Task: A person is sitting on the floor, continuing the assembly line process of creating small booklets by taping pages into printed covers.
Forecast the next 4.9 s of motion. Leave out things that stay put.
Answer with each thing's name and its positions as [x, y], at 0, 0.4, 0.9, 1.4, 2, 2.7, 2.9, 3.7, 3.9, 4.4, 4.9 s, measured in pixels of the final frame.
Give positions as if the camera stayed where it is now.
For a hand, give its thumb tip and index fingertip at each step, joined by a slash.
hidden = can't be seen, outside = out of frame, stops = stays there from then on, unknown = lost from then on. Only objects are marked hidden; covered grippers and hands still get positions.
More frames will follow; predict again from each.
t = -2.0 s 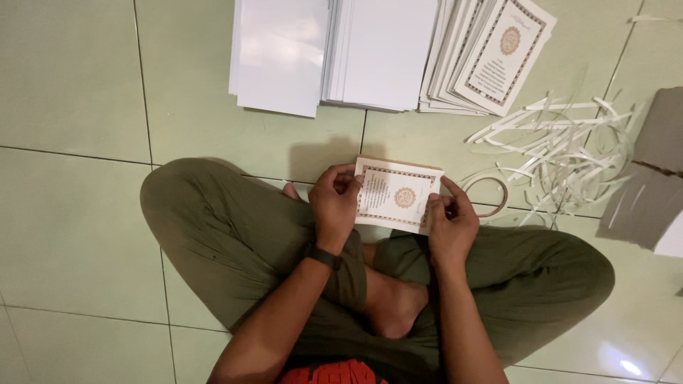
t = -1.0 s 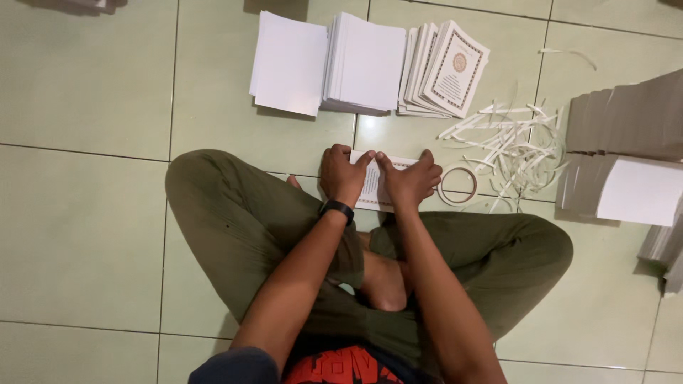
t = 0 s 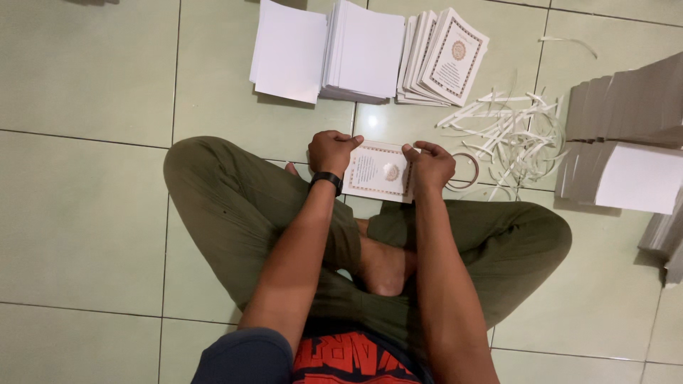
roll of double-sided tape: [460, 171] [460, 171] [460, 171] [460, 171] [433, 186] [463, 236] [469, 242] [433, 217] [425, 214] [416, 218] [440, 202]
left hand: [360, 140]/[350, 141] [354, 138]/[349, 141] [373, 142]/[350, 144] [350, 136]/[345, 145] [397, 186]/[399, 146] [501, 159]/[506, 151] [493, 180]/[517, 135] [442, 243]/[414, 176] [406, 221]/[398, 184] [395, 198]/[393, 198] [369, 174]/[370, 172]
right hand: [406, 148]/[418, 146] [419, 149]/[425, 146] [388, 141]/[422, 140] [439, 159]/[443, 158] [442, 207]/[447, 199] [491, 253]/[487, 246] [500, 260]/[495, 253] [433, 243]/[441, 230] [442, 238]/[441, 230] [435, 235]/[430, 229] [426, 198]/[428, 195]

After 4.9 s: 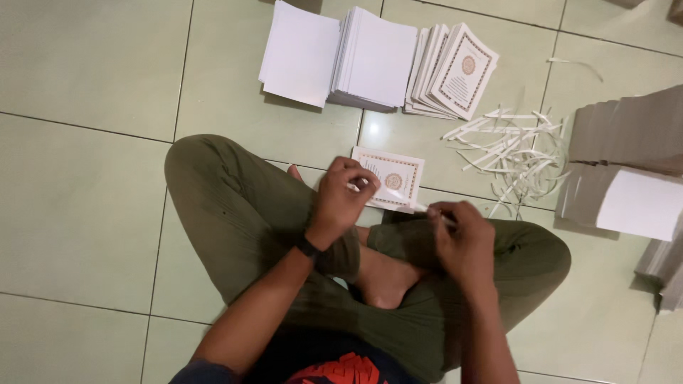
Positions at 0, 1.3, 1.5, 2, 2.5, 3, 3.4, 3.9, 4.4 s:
roll of double-sided tape: [443, 218] [442, 179] [442, 177] [441, 179] stops
left hand: [374, 185]/[374, 183] [349, 143]/[351, 146] [350, 144]/[351, 147] [353, 144]/[352, 147] [353, 143]/[353, 146] [353, 142]/[353, 146] [353, 143]/[353, 146] [354, 145]/[353, 149] [357, 141]/[336, 134]
right hand: [430, 214]/[432, 210] [429, 162]/[429, 164] stops

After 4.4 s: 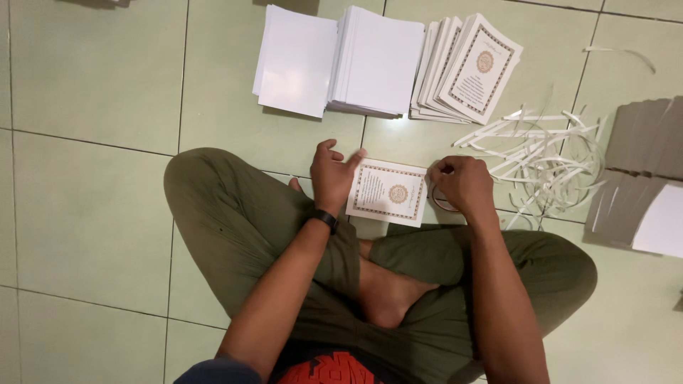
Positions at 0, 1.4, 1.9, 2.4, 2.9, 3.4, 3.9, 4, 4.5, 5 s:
roll of double-sided tape: [446, 195] [445, 199] [445, 197] [444, 198] [447, 197] [458, 204] [446, 260] [448, 266] [431, 278] [473, 191]
left hand: [356, 152]/[335, 144] [364, 161]/[371, 160] [376, 156]/[392, 157] [429, 169]/[428, 172] [427, 171]/[426, 176] [445, 214]/[449, 192] [437, 260]/[452, 251] [437, 267]/[453, 261] [414, 280]/[423, 270] [359, 185]/[359, 152]
right hand: [436, 173]/[435, 174] [437, 175]/[436, 176] [433, 178]/[433, 177] [437, 175]/[437, 172] [436, 176]/[435, 174] [477, 179]/[481, 165] [470, 251]/[458, 248] [463, 262]/[453, 256] [426, 294]/[438, 231] [451, 194]/[470, 161]

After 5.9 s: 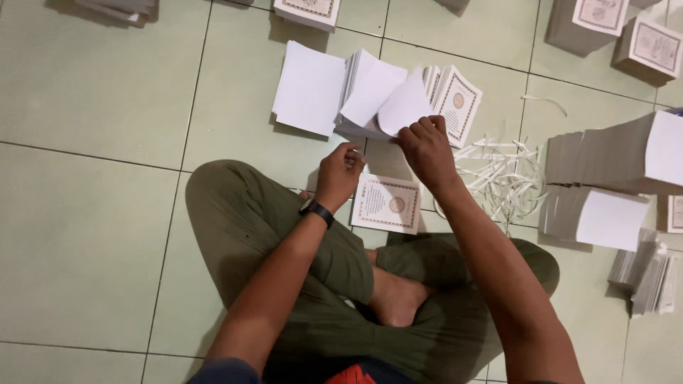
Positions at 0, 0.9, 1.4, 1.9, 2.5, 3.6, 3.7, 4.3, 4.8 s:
folded white sheet with gold print inside: [406, 106] [403, 176] [388, 172] [323, 125] [329, 127] [325, 122] stops
left hand: [360, 160]/[357, 147] [376, 175]/[376, 152] [366, 158]/[370, 151] [299, 126]/[292, 119] [296, 126]/[291, 119] [290, 126]/[287, 120] stops
right hand: [397, 136]/[403, 140] [441, 123]/[451, 161] [367, 191]/[369, 183] [369, 176]/[366, 172] [359, 174]/[361, 170] [359, 175]/[362, 172] [361, 173]/[360, 169] [362, 175]/[360, 174] [356, 178]/[360, 177]

